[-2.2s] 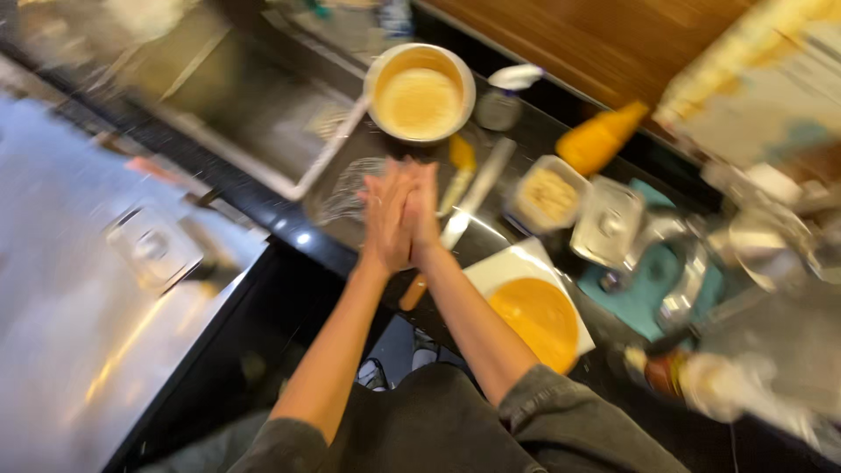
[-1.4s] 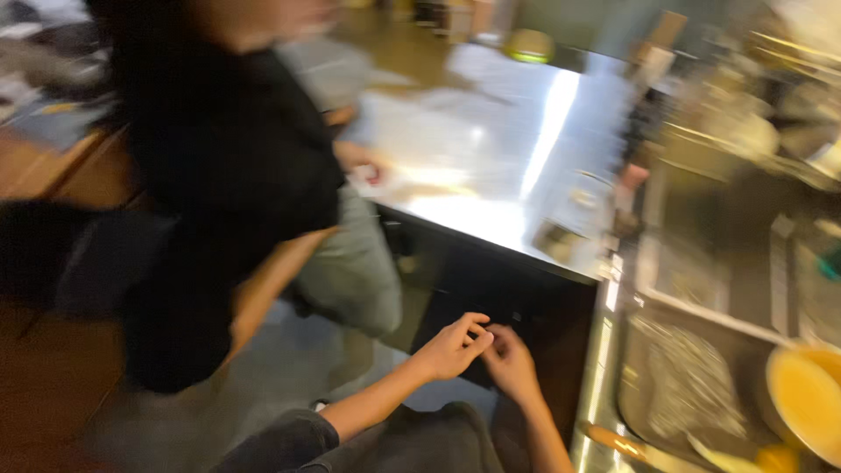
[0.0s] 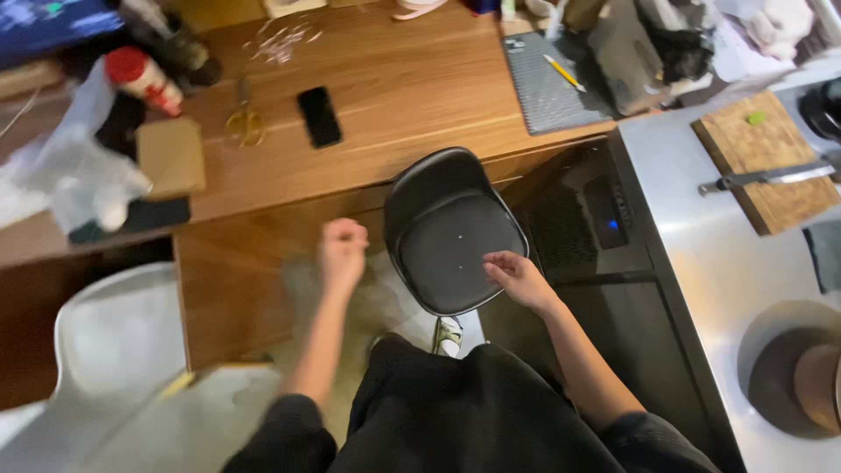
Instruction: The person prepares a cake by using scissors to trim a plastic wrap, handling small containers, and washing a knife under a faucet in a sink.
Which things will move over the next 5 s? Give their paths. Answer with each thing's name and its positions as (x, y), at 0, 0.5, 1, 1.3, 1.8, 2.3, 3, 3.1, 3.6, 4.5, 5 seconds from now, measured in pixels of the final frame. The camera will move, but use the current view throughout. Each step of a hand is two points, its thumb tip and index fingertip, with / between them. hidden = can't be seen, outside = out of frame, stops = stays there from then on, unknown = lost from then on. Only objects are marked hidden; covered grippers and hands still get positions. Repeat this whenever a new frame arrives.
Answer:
gold-handled scissors: (244, 116) (320, 268) outside outside outside outside outside outside outside outside outside
right hand: (487, 270)/(485, 261) (500, 353)/(500, 352) (459, 457)/(460, 444) outside outside outside outside outside outside outside outside

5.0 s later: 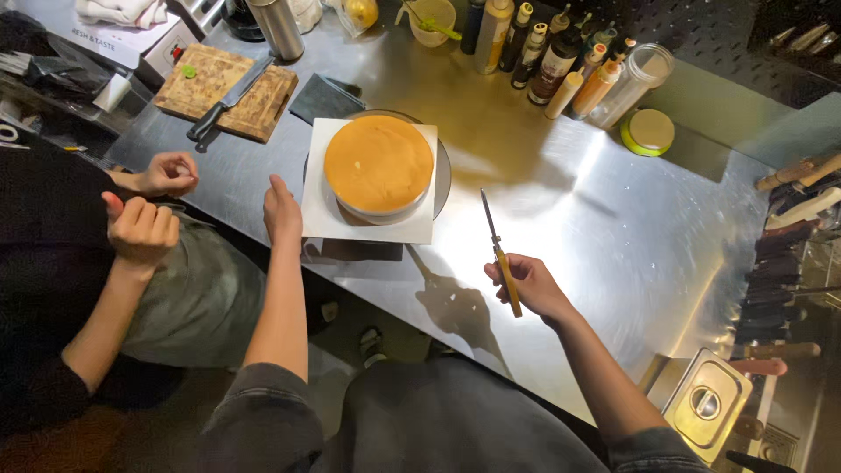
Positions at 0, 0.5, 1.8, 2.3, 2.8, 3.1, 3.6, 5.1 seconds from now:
gold-handled scissors: (501, 256) (462, 252) (413, 213) (391, 205) (397, 205) (397, 201) (446, 170) (605, 343)
left hand: (272, 176)/(283, 189) (281, 220)/(314, 212) (373, 232)/(369, 235) (369, 232)/(367, 232) (372, 232)/(371, 234) (368, 233)/(369, 235) (374, 236)/(369, 241) (509, 340)/(509, 329)
right hand: (483, 269)/(492, 281) (450, 273)/(465, 275) (396, 225)/(437, 230) (370, 216)/(408, 217) (399, 216)/(417, 210) (391, 210)/(415, 209) (413, 187)/(460, 195) (581, 364)/(595, 361)

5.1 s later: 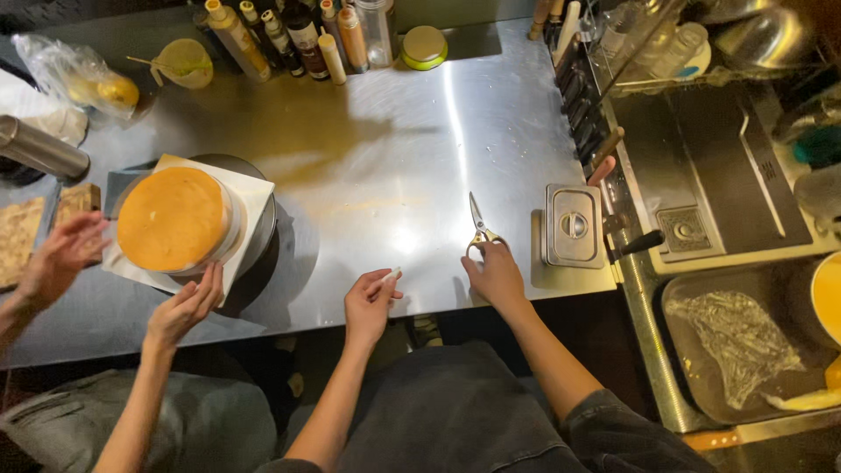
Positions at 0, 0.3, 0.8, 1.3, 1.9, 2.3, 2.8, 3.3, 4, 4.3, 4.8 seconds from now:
left hand: (394, 281)/(391, 272) (454, 323)/(456, 318) outside outside outside outside outside outside (691, 463)/(678, 413) (768, 367)/(757, 323) (700, 294)/(684, 279)
right hand: (463, 260)/(477, 251) (459, 320)/(460, 311) outside outside outside outside outside outside (668, 391)/(655, 371) outside/(776, 313) outside/(819, 350)

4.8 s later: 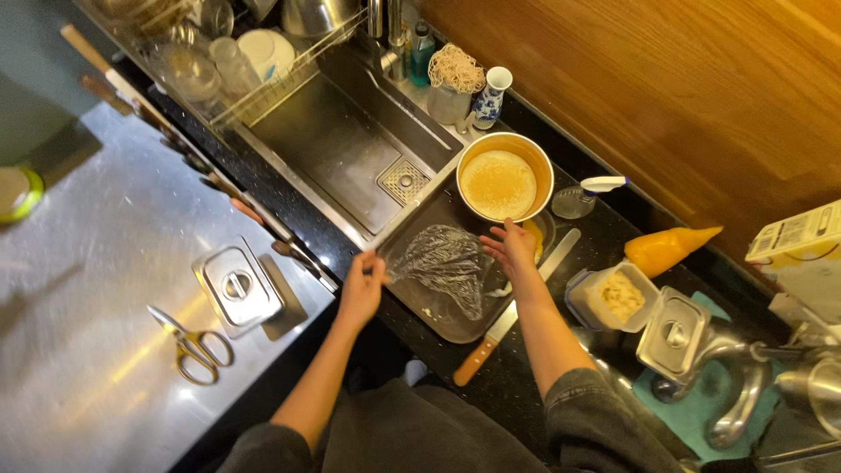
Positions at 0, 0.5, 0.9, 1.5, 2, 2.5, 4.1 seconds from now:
round metal cake pan: (505, 179) (502, 176) (479, 177) stops
clear spray bottle with white trigger: (581, 197) (581, 197) (581, 197) (581, 197) (581, 197) (549, 152) (512, 104)
left hand: (382, 263)/(374, 253) (334, 310)/(344, 307) (351, 330)/(356, 325) (444, 244)/(424, 189) (521, 331)/(515, 303) (396, 370)/(378, 354) (280, 396)/(274, 373)
right hand: (508, 218)/(508, 227) (511, 220)/(516, 218) (503, 211)/(504, 214) (533, 353)/(537, 331) (558, 273)/(574, 260) (535, 149)/(562, 152) (508, 95)/(505, 82)

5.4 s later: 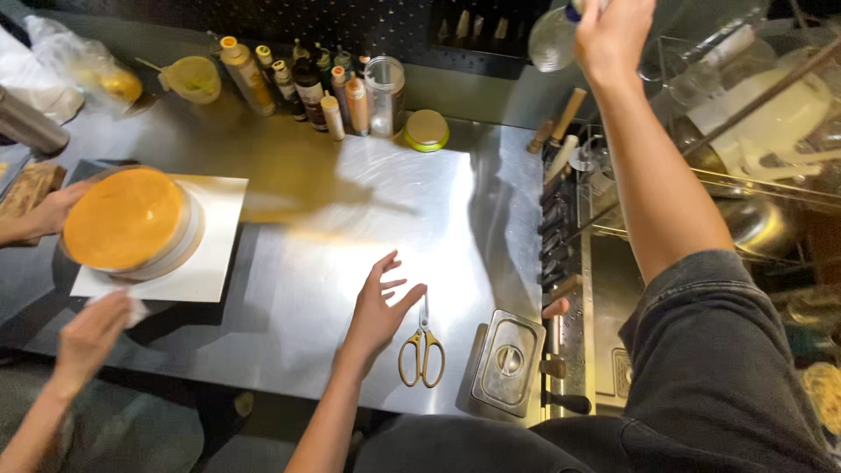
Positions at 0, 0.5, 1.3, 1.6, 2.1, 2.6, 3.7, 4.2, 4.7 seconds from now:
left hand: (422, 286)/(395, 253) (376, 354)/(368, 337) (385, 353)/(383, 342) (446, 370)/(445, 357) (479, 348)/(473, 333) outside outside outside outside

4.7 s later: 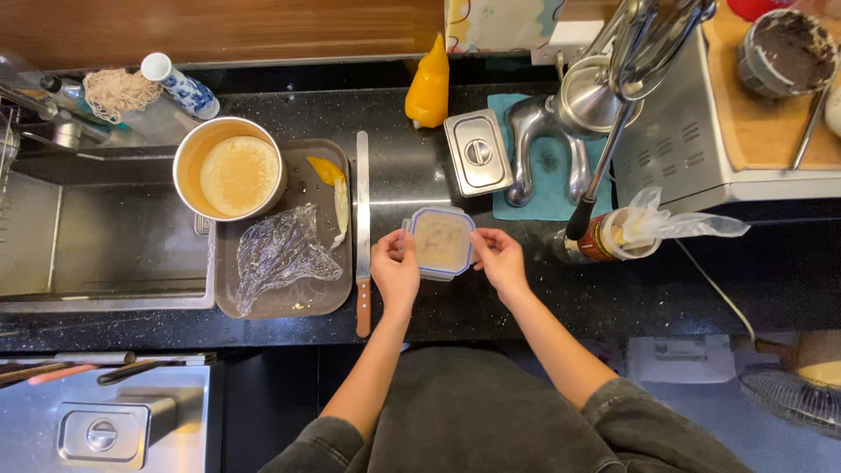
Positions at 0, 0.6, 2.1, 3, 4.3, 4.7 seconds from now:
clear plastic tub of crumbs: (440, 244) (439, 236) outside outside hidden hidden
clear lid with blue rim: (440, 240) (439, 231) outside outside hidden hidden
small lidded steel container: (478, 152) (478, 152) (234, 388) (38, 470) hidden hidden
small nearly empty yellow piping bag: (336, 188) (336, 188) (336, 188) (336, 188) (345, 186) (355, 228)
left hand: (412, 239)/(403, 236) (413, 230)/(405, 228) outside outside (346, 177)/(336, 168) (348, 233)/(339, 215)
right hand: (473, 235)/(476, 233) (464, 225)/(471, 234) (290, 372)/(290, 364) (160, 442)/(175, 429) (481, 317)/(481, 315) (415, 223)/(417, 228)

